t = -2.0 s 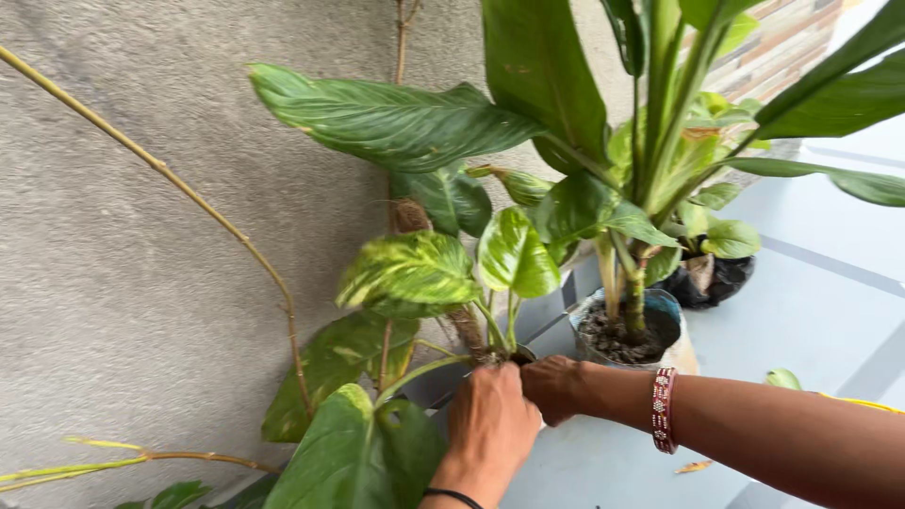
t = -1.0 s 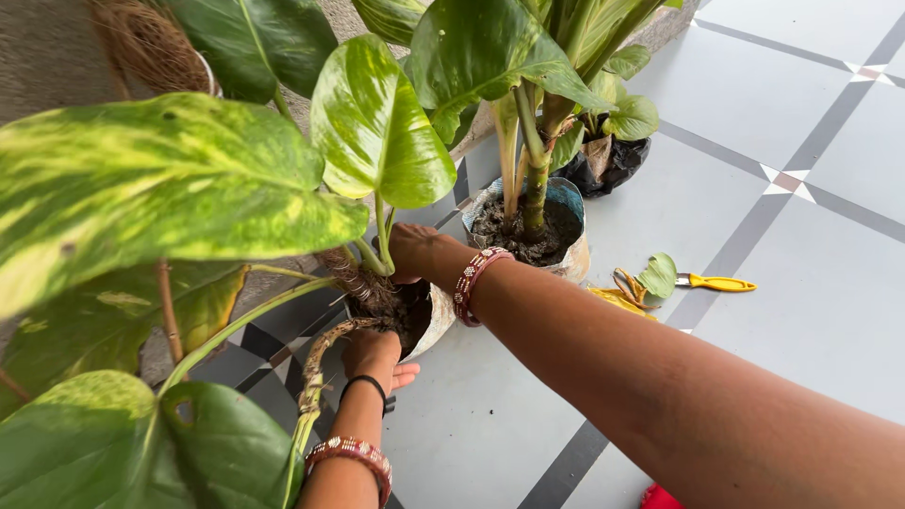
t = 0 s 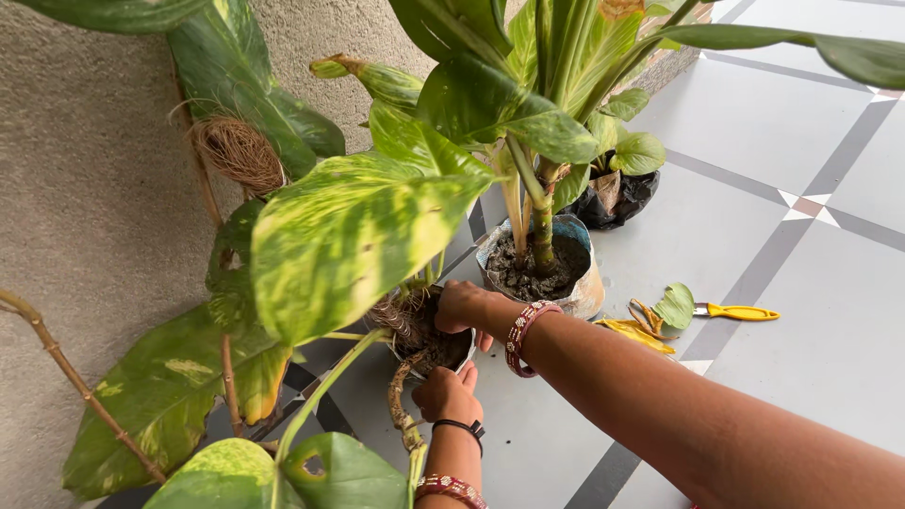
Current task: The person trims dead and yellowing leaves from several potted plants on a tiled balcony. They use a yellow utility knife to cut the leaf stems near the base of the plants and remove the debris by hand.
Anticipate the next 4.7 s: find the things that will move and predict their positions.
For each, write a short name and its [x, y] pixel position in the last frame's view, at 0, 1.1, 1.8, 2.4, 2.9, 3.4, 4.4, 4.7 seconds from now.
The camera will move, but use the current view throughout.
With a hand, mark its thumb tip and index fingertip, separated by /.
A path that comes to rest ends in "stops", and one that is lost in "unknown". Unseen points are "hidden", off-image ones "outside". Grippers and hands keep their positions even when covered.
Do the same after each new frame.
left hand: [437, 367]/[443, 373] outside/[268, 473] outside outside outside outside outside outside
right hand: [443, 319]/[458, 293] [425, 396]/[429, 391] [388, 468]/[366, 426] outside/[277, 426] outside/[254, 448] outside outside outside

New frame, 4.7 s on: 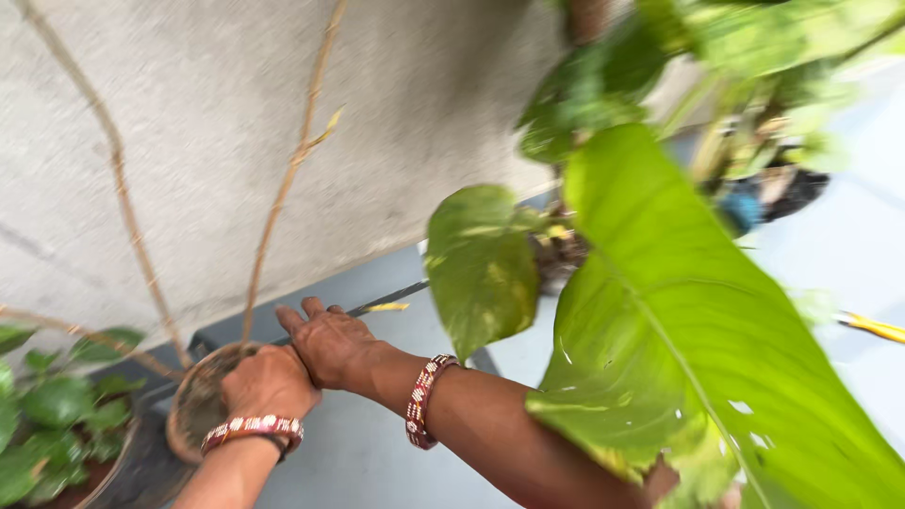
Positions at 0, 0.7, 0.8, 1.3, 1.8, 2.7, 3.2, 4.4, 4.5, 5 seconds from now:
variegated pothos with coir pole in grow bag: [559, 254] [559, 254] [559, 254] [564, 270] [546, 259] [550, 254] [558, 253] [470, 311] [461, 312] [482, 320]
left hand: [307, 393]/[295, 376] [492, 260]/[488, 261] [509, 270]/[504, 268] [514, 297]/[513, 287] [530, 329]/[532, 311] [518, 302]/[513, 293] [503, 286]/[494, 289] [476, 337]/[475, 355] [476, 344]/[477, 358] [483, 349]/[483, 378]
right hand: [294, 364]/[284, 307] [528, 345]/[551, 296] [544, 338]/[575, 295] [553, 322]/[599, 276] [541, 310]/[583, 258] [555, 310]/[589, 264] [553, 299]/[577, 256] [496, 299]/[499, 284] [496, 303]/[503, 286] [525, 368]/[517, 344]

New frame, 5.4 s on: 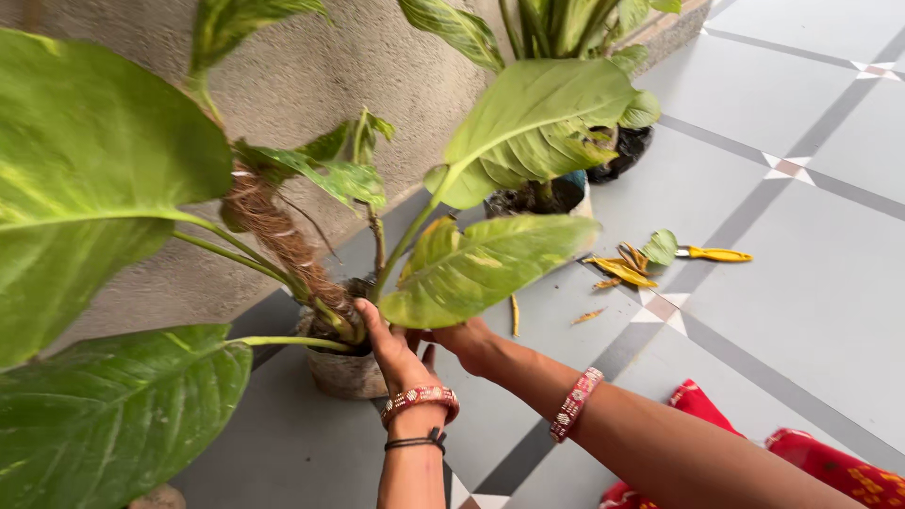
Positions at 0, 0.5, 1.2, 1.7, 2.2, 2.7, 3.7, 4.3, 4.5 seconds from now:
thin dark dried leaf scrap: hidden hidden hidden hidden hidden hidden [495, 195] [504, 168] [511, 163]
left hand: [357, 312]/[403, 298] [423, 273]/[418, 248] [412, 306]/[436, 269] [406, 284]/[451, 244] [418, 287]/[450, 250] [426, 319]/[441, 274] [511, 274]/[502, 260] [522, 296]/[506, 276] [522, 296]/[506, 275]
right hand: [413, 309]/[406, 306] [484, 278]/[475, 260] [453, 296]/[448, 264] [460, 350]/[461, 263] [486, 275]/[516, 223] [517, 202]/[520, 239] [498, 209]/[495, 211] [499, 186]/[494, 186] [503, 181]/[497, 181]

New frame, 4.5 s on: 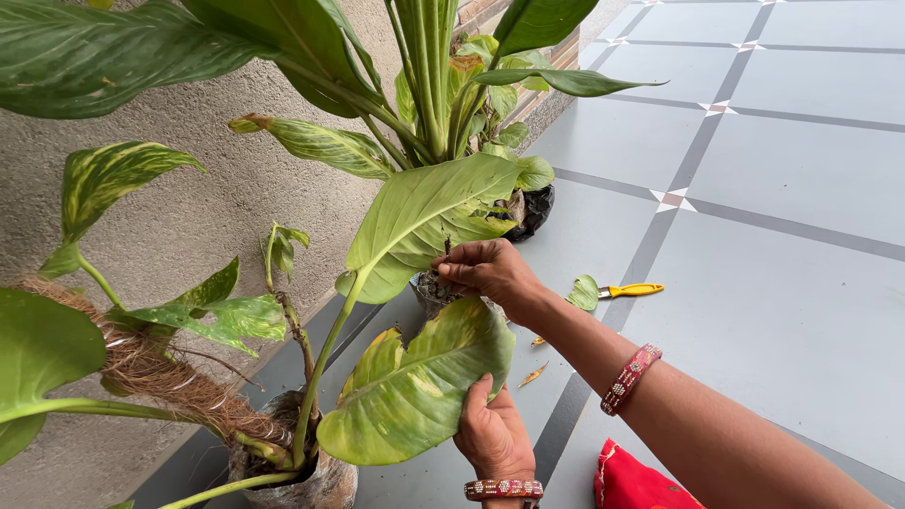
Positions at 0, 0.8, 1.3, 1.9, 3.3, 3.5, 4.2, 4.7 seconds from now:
thin dark dried leaf scrap: [447, 250] [418, 304] [415, 237] hidden hidden hidden hidden hidden
left hand: [482, 377]/[463, 356] [478, 376]/[457, 355] [478, 376]/[451, 351] [473, 363]/[447, 340] [438, 339]/[450, 363] [313, 309]/[320, 295] [350, 306]/[337, 293] [358, 342]/[338, 313]
right hand: [442, 269]/[438, 268] [434, 307]/[424, 298] [434, 241]/[427, 228] [504, 246]/[492, 236] [441, 298]/[428, 278] [440, 302]/[426, 282] [405, 248]/[386, 203] [388, 346]/[386, 343]

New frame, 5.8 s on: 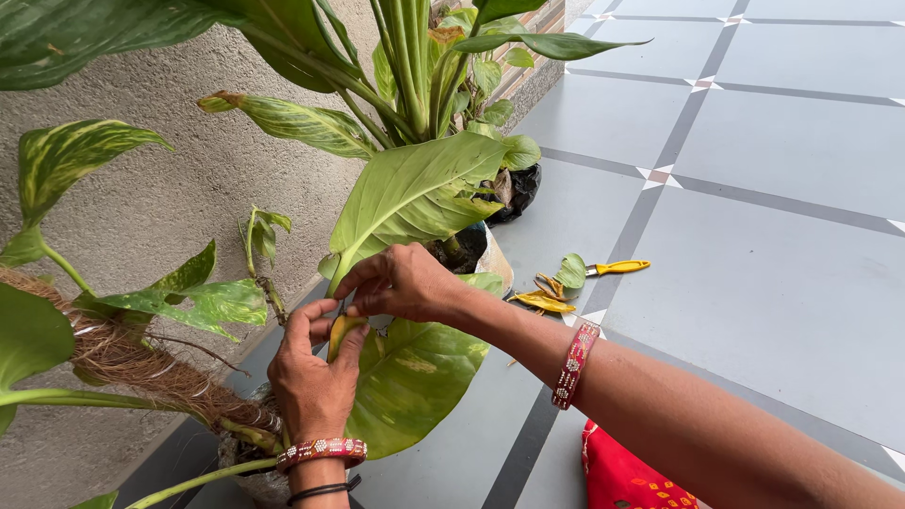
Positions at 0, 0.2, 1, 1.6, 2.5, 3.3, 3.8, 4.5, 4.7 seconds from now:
left hand: [368, 326]/[329, 302] [364, 333]/[321, 296] [333, 347]/[322, 309] [356, 350]/[332, 315] [333, 355]/[331, 340] [350, 372]/[312, 341] [354, 368]/[316, 338] [347, 364]/[306, 336] [349, 363]/[307, 337]
right hand: [355, 315]/[346, 296] [361, 307]/[354, 297] [365, 296]/[357, 287] [373, 331]/[345, 299] [352, 359]/[327, 333] [337, 368]/[333, 367] [340, 364]/[338, 368] [337, 350]/[334, 350] [338, 352]/[333, 351]

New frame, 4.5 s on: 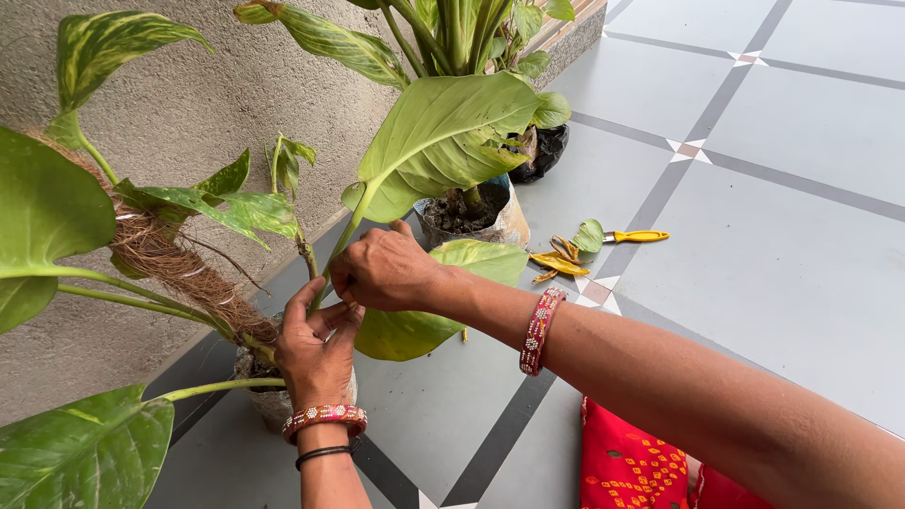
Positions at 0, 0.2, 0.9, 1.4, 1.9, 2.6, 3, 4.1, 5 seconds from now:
brown and yellow leaf fragment: hidden hidden hidden hidden hidden [328, 269] [338, 195] [424, 286] [424, 286]
left hand: [362, 311]/[322, 278] [364, 310]/[324, 280] [364, 310]/[343, 286] [373, 298]/[318, 274] [373, 300]/[321, 271] [376, 299]/[322, 271] [377, 302]/[346, 275] [371, 300]/[357, 277] [365, 248]/[364, 248]
right hand: [353, 295]/[350, 295] [354, 297]/[349, 295] [344, 281]/[337, 264] [368, 290]/[360, 290] [341, 266]/[344, 255] [344, 270]/[352, 258] [347, 219]/[352, 205] [418, 267]/[398, 244] [378, 273]/[382, 255]

